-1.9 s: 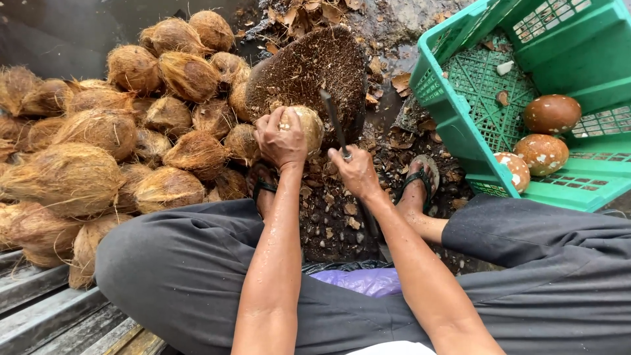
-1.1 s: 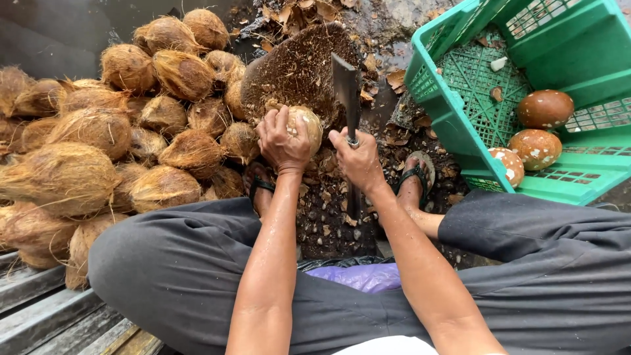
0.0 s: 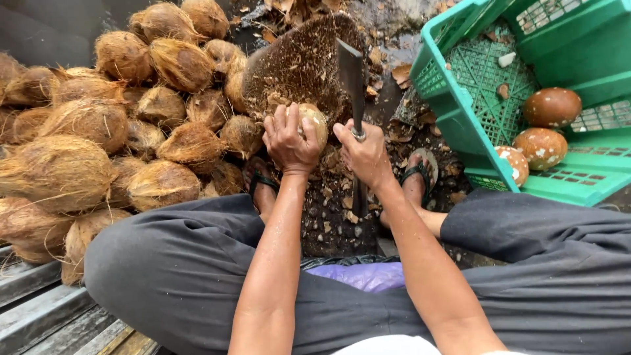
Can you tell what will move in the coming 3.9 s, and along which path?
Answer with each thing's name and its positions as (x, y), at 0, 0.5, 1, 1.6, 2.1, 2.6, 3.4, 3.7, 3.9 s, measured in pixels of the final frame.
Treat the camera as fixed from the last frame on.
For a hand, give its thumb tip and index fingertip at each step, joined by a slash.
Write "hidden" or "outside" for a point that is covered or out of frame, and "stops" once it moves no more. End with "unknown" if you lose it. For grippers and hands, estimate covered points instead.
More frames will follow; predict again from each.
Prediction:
dark metal machete: (353, 84) (350, 98) (345, 88) (329, 118) (334, 128) (353, 109) (317, 119) (334, 126) (328, 111)
left hand: (306, 116)/(295, 101) (305, 120)/(295, 103) (304, 119)/(295, 101) (302, 118)/(291, 103) (329, 121)/(300, 103) (326, 140)/(294, 118) (281, 114)/(284, 110) (277, 105)/(281, 109) (281, 110)/(288, 111)
right hand: (336, 125)/(344, 143) (333, 137)/(339, 154) (331, 133)/(336, 153) (331, 146)/(336, 163) (333, 158)/(338, 168) (346, 143)/(353, 152) (318, 148)/(334, 168) (334, 151)/(345, 169) (325, 145)/(335, 164)

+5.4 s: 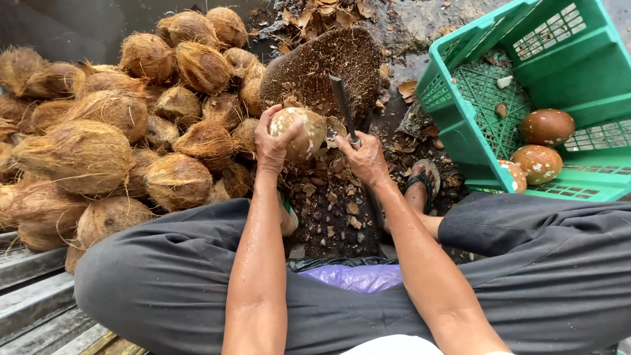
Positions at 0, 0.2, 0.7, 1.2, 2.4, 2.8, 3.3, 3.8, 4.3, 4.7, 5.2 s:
partly shelled tan coconut: (298, 133) (300, 135) (311, 125) (313, 123) (303, 128) (304, 129) (308, 135) (302, 132) (298, 120) (304, 129) (305, 130)
dark metal machete: (343, 107) (331, 118) (305, 130) (319, 119) (343, 103) (332, 109) (333, 111) (335, 128) (336, 125) (338, 109) (331, 102)
left hand: (305, 120)/(284, 104) (312, 126)/(286, 105) (291, 104)/(296, 102) (293, 104)/(293, 102) (303, 100)/(284, 112) (303, 103)/(284, 111) (300, 107)/(287, 118) (305, 100)/(281, 112) (310, 104)/(282, 96) (313, 111)/(287, 107) (299, 109)/(288, 108)
right hand: (336, 137)/(343, 151) (327, 144)/(337, 157) (315, 153)/(333, 166) (325, 145)/(340, 163) (332, 135)/(338, 157) (327, 138)/(336, 158) (329, 143)/(336, 162) (333, 153)/(343, 168) (335, 152)/(342, 167) (333, 141)/(339, 156) (324, 135)/(332, 154)

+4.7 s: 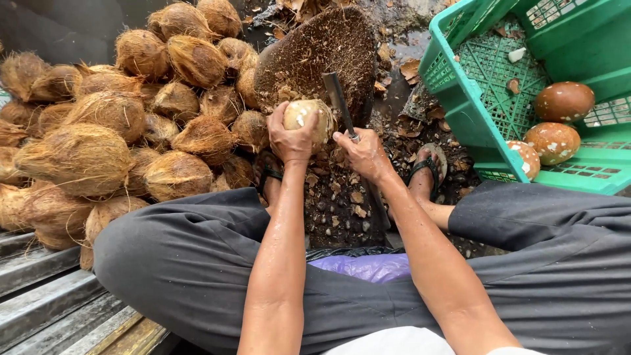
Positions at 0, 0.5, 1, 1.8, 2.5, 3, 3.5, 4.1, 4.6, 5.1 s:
dark metal machete: (339, 103) (332, 96) (339, 114) (348, 89) (351, 80) (352, 91) (329, 104) (321, 119) (328, 106) (325, 125)
left hand: (314, 106)/(289, 102) (301, 104)/(291, 103) (307, 106)/(288, 111) (300, 99)/(290, 101) (306, 101)/(293, 103) (299, 108)/(289, 107) (288, 108)/(287, 102) (290, 101)/(289, 110) (293, 101)/(298, 110) (301, 102)/(298, 114)
right hand: (335, 136)/(343, 151) (326, 131)/(335, 149) (336, 146)/(346, 156) (342, 122)/(345, 140) (337, 117)/(340, 141) (344, 119)/(352, 146) (330, 135)/(341, 154) (331, 145)/(340, 158) (339, 140)/(348, 154) (338, 150)/(348, 163)

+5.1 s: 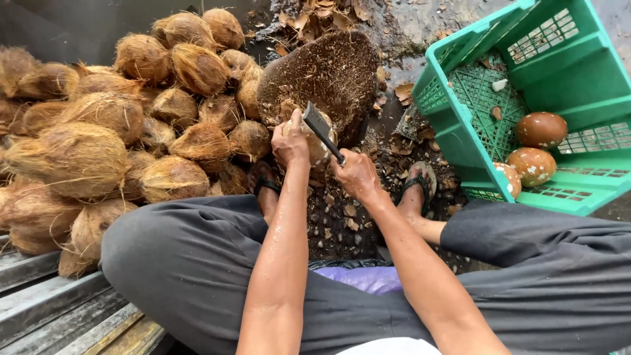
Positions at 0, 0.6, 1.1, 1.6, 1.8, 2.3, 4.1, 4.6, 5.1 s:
partly shelled tan coconut: (312, 136) (302, 135) (305, 135) (306, 135) (300, 136) stops
dark metal machete: (321, 131) (336, 108) (332, 101) (347, 99) (331, 119) (336, 121) (322, 116) (318, 126) (336, 108)
left hand: (298, 107)/(293, 119) (289, 109)/(280, 120) (295, 112)/(285, 119) (295, 109)/(283, 117) (299, 110)/(280, 117) (297, 98)/(279, 109) (286, 102)/(275, 123) (266, 121)/(266, 114) (296, 108)/(281, 127)
right hand: (333, 156)/(342, 169) (329, 146)/(336, 163) (324, 138)/(331, 156) (332, 142)/(335, 156) (327, 151)/(335, 165) (336, 151)/(341, 155) (322, 139)/(332, 158) (322, 150)/(329, 164) (333, 141)/(340, 157)

